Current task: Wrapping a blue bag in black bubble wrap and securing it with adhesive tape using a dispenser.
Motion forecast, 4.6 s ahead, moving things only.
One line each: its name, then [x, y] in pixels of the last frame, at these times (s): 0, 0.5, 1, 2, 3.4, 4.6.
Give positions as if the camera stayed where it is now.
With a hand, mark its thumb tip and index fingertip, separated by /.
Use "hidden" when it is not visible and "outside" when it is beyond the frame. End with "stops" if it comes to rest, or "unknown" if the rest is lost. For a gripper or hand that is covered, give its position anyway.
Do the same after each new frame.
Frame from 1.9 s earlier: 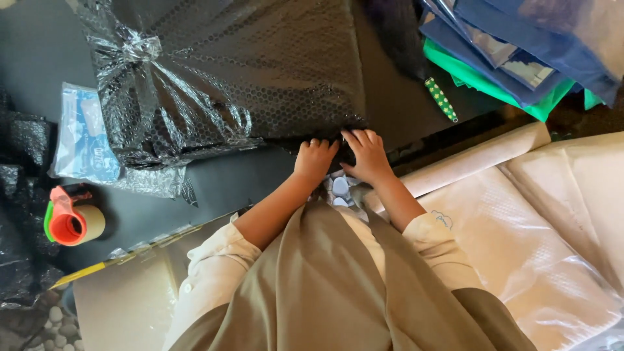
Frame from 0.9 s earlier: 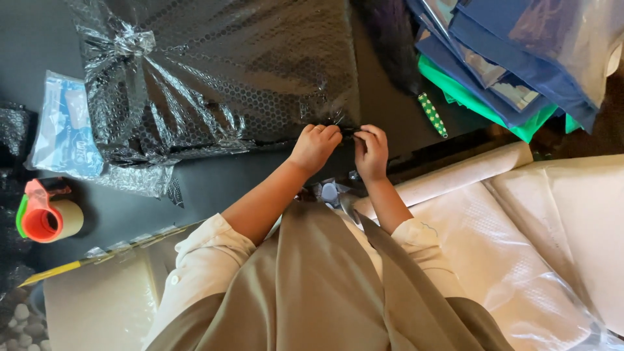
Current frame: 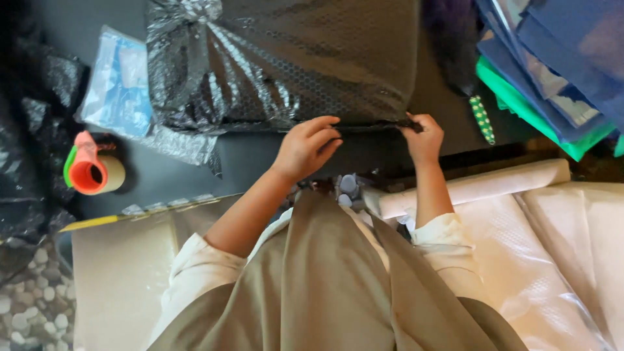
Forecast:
blue bag wrapped in black bubble wrap: [283, 60] [298, 69] [297, 82] [288, 101] [280, 68] [288, 48]
strip of clear tape: [133, 211] [133, 211] [120, 218] [112, 251] [351, 145] hidden
left hand: [339, 140]/[338, 137] [117, 252]/[124, 246] [123, 222]/[106, 227] [125, 262]/[123, 265] [350, 145]/[351, 141] [360, 160]/[346, 143]
right hand: [397, 127]/[407, 118] [380, 137]/[386, 133] [367, 149]/[374, 147] [358, 153]/[364, 150] [350, 166]/[369, 152] [375, 153]/[380, 151]

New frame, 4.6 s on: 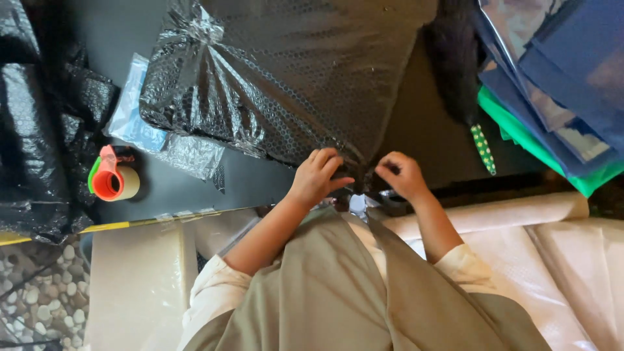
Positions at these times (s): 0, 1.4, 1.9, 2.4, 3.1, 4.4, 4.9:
blue bag wrapped in black bubble wrap: [283, 76] [251, 91] [265, 86] [278, 106] [268, 115] [276, 100] [280, 97]
left hand: [355, 180]/[340, 164] [231, 192]/[177, 190] [227, 188]/[201, 179] [222, 170]/[192, 154] [231, 148]/[239, 142] [300, 179]/[319, 167] [302, 174]/[302, 154]
right hand: [374, 171]/[381, 169] [265, 189]/[258, 181] [385, 35]/[394, 22] [372, 152]/[387, 125] [335, 158]/[340, 152] [354, 160]/[364, 142] [387, 150]/[393, 155]

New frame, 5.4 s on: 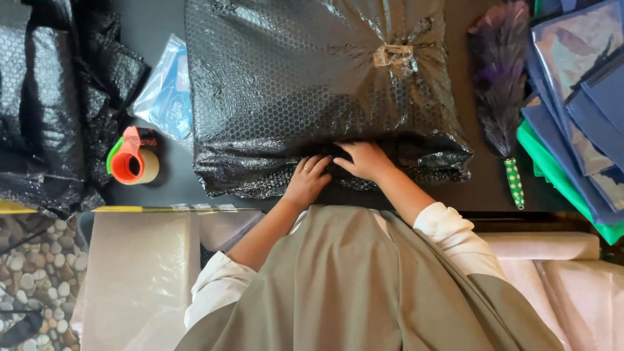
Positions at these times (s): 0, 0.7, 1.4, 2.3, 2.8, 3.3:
blue bag wrapped in black bubble wrap: [322, 90] [312, 88] [321, 83] [305, 91] [310, 94] [322, 106]
left hand: [330, 182]/[328, 176] [323, 148]/[321, 146] [325, 124]/[314, 117] [165, 240]/[144, 239] [172, 226]/[171, 225] [173, 223]/[175, 223]
right hand: [335, 159]/[335, 142] [359, 148]/[351, 146] [329, 151]/[324, 135] [317, 160]/[304, 126] [325, 155]/[317, 126] [332, 158]/[319, 129]

